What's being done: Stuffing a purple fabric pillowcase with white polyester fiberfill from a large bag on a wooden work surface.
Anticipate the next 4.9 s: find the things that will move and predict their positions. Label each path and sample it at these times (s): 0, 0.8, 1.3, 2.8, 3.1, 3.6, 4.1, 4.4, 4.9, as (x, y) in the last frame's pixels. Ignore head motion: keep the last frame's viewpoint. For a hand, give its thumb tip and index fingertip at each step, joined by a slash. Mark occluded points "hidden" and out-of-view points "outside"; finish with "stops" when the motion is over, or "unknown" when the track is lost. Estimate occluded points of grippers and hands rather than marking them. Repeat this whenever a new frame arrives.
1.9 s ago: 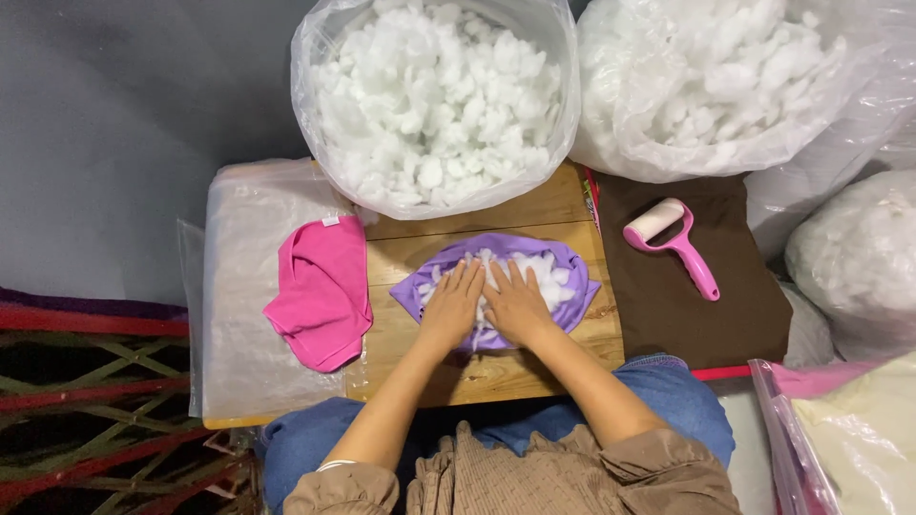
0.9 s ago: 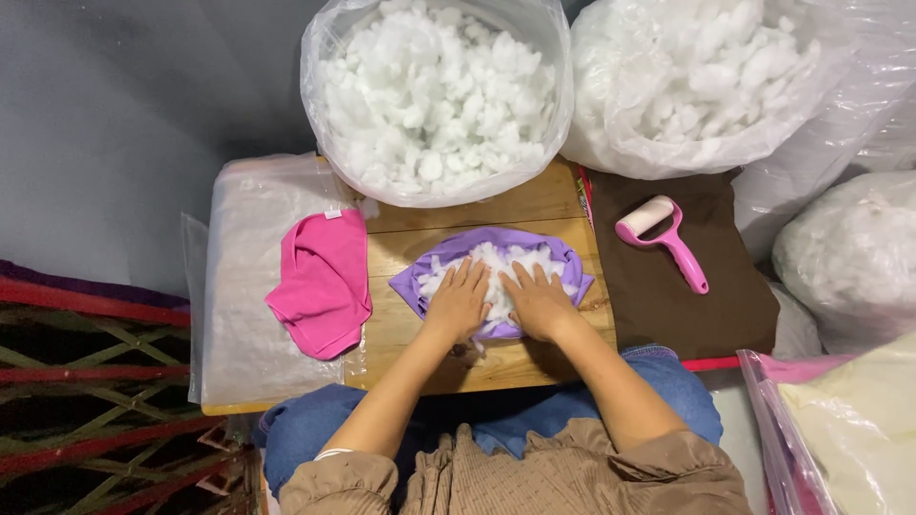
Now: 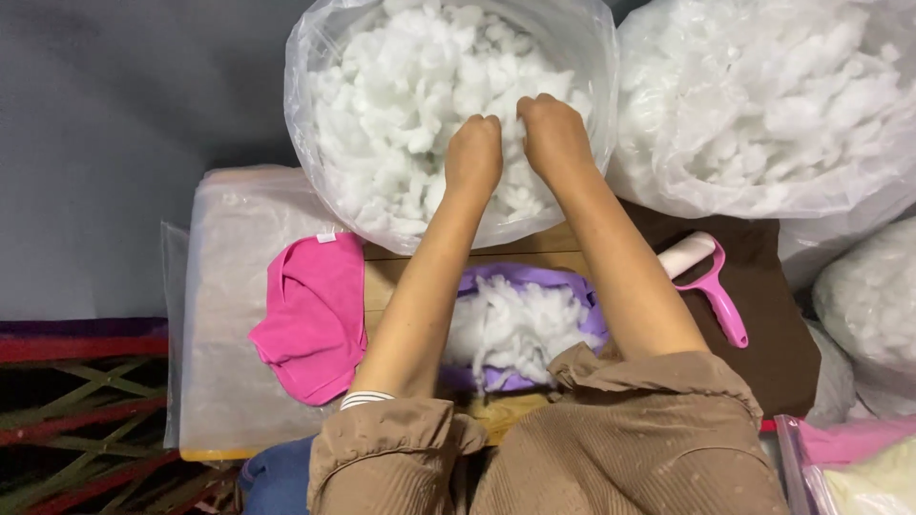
purple fabric pillowcase: (518, 326) (518, 326) (518, 326) (518, 326) (518, 326) (518, 326) (518, 326) (499, 326) (502, 332)
handful of white fiberfill: (511, 132) (502, 333) hidden hidden hidden hidden hidden hidden hidden
left hand: (486, 143)/(489, 142) (470, 375)/(471, 345) (482, 344)/(489, 308) (503, 384)/(480, 298) (516, 375)/(503, 308) (488, 381)/(497, 311) (495, 374)/(495, 297) (520, 363)/(529, 323) (517, 351)/(505, 332)
right hand: (536, 139)/(523, 117) (541, 365)/(518, 340) (508, 350)/(498, 310) (522, 359)/(502, 305) (503, 331)/(498, 306) (550, 396)/(521, 322) (543, 344)/(512, 291) (566, 352)/(569, 314) (561, 317)/(563, 287)

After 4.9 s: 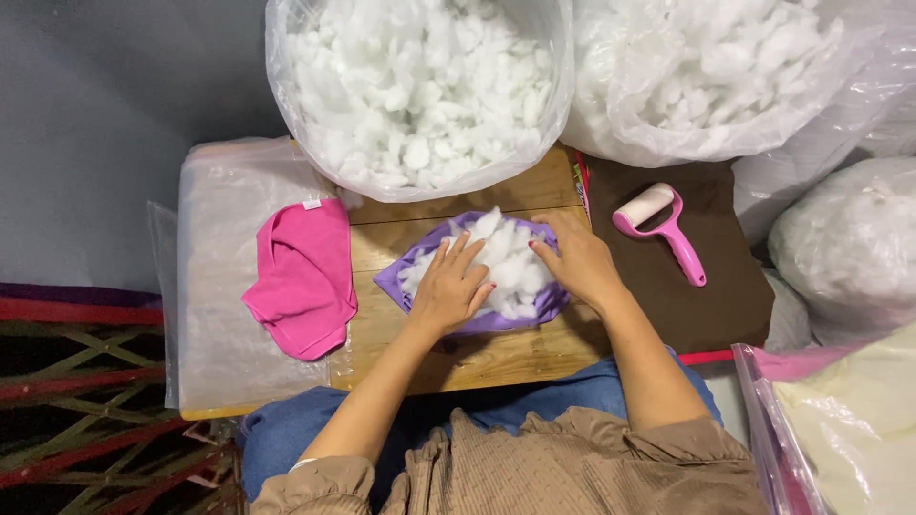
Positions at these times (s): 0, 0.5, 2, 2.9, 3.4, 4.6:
left hand: (495, 285)/(483, 271) (473, 278)/(467, 252) (488, 288)/(466, 256) (479, 299)/(479, 259) (473, 281)/(464, 247) (458, 186)/(452, 155)
right hand: (533, 248)/(533, 222) (478, 269)/(474, 242) (511, 278)/(502, 263) (523, 286)/(493, 244) (480, 273)/(480, 240) (502, 180)/(492, 146)

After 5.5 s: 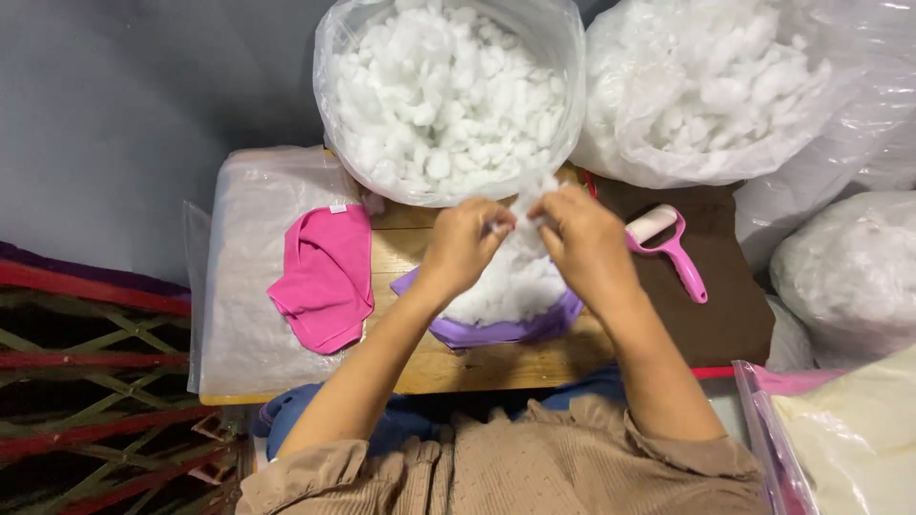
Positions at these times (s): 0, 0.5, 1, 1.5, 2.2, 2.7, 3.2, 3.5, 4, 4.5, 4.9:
purple fabric pillowcase: (501, 293) (501, 293) (501, 293) (501, 293) (501, 293) (501, 293) (501, 293) (501, 293) (499, 292) (504, 280) (509, 272)
left hand: (508, 230)/(511, 222) (502, 296)/(495, 259) (495, 302)/(491, 268) (491, 314)/(479, 265) (479, 290)/(456, 249) (482, 284)/(469, 258) (499, 297)/(495, 257) (488, 299)/(485, 267) (423, 263)/(420, 253) (430, 273)/(429, 278) (436, 267)/(428, 270)
right hand: (541, 229)/(533, 218) (518, 268)/(524, 233) (497, 275)/(498, 256) (493, 305)/(491, 259) (511, 301)/(511, 246) (498, 280)/(498, 251) (501, 300)/(498, 259) (495, 299)/(491, 264) (561, 274)/(562, 239) (576, 260)/(577, 266) (576, 262)/(581, 251)

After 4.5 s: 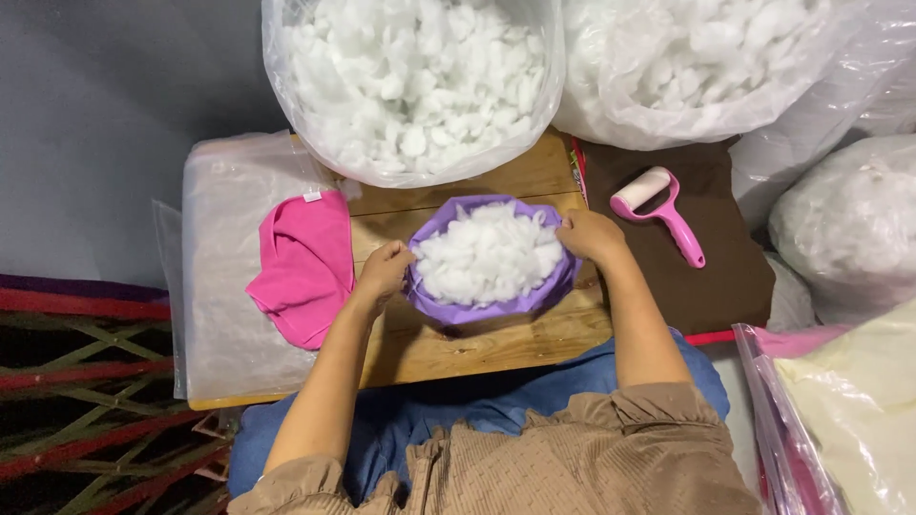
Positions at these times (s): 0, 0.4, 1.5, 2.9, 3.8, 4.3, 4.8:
purple fabric pillowcase: (490, 259) (492, 252) (501, 242) (507, 259) (504, 280) (514, 261) (497, 281)
left hand: (412, 258)/(412, 263) (416, 252)/(407, 256) (389, 224)/(400, 224) (389, 230)/(391, 235) (485, 322)/(491, 338) (465, 312)/(458, 332) (418, 262)/(412, 258)
right hand: (563, 233)/(566, 238) (562, 236)/(567, 224) (582, 221)/(593, 219) (591, 217)/(584, 216) (518, 232)/(520, 230) (571, 203)/(572, 202) (567, 270)/(595, 263)

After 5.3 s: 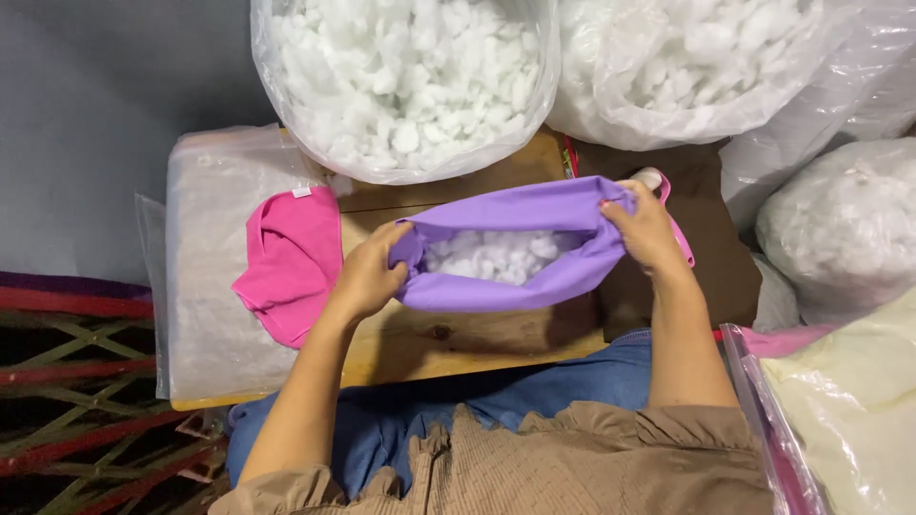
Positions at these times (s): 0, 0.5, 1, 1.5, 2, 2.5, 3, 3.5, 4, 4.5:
purple fabric pillowcase: (508, 248) (494, 258) (486, 249) (466, 254) (481, 256) (482, 267) (473, 248) (476, 246) (476, 250) (478, 258)
left hand: (403, 268)/(414, 224) (388, 282)/(404, 216) (389, 275)/(422, 261) (386, 259)/(357, 220) (404, 295)/(399, 211) (404, 297)/(408, 235) (383, 252)/(399, 219) (396, 278)/(409, 206) (462, 279)/(451, 222) (482, 247)/(474, 211)
right hand: (597, 207)/(608, 185) (588, 236)/(578, 227) (577, 216)/(577, 214) (580, 218)/(567, 215) (576, 243)/(580, 205) (571, 272)/(563, 209) (582, 265)/(574, 184) (551, 245)/(536, 183) (473, 246)/(477, 206) (483, 241)/(481, 206)

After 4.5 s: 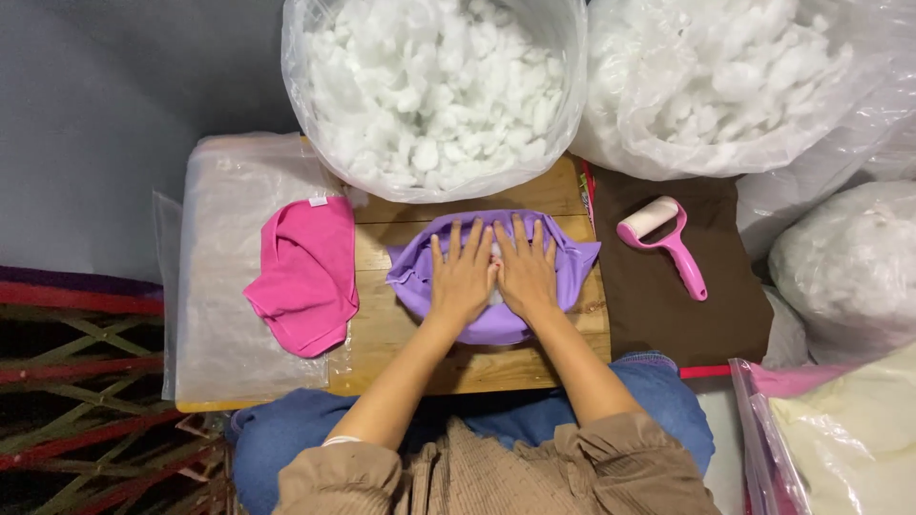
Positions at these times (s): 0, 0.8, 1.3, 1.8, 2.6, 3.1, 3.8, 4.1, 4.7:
handful of white fiberfill: hidden hidden (430, 61) (485, 108) (484, 272) hidden hidden hidden hidden
left hand: (496, 267)/(489, 230) (472, 217)/(459, 181) (410, 79)/(413, 77) (455, 114)/(465, 107) (464, 280)/(466, 251) (456, 272)/(457, 238) (441, 271)/(446, 265) (493, 279)/(492, 242) (481, 291)/(479, 254)
right hand: (497, 260)/(496, 225) (489, 221)/(492, 184) (440, 88)/(432, 55) (516, 120)/(501, 119) (491, 287)/(484, 254) (495, 275)/(495, 227) (530, 253)/(524, 248) (511, 271)/(505, 230) (485, 278)/(481, 243)

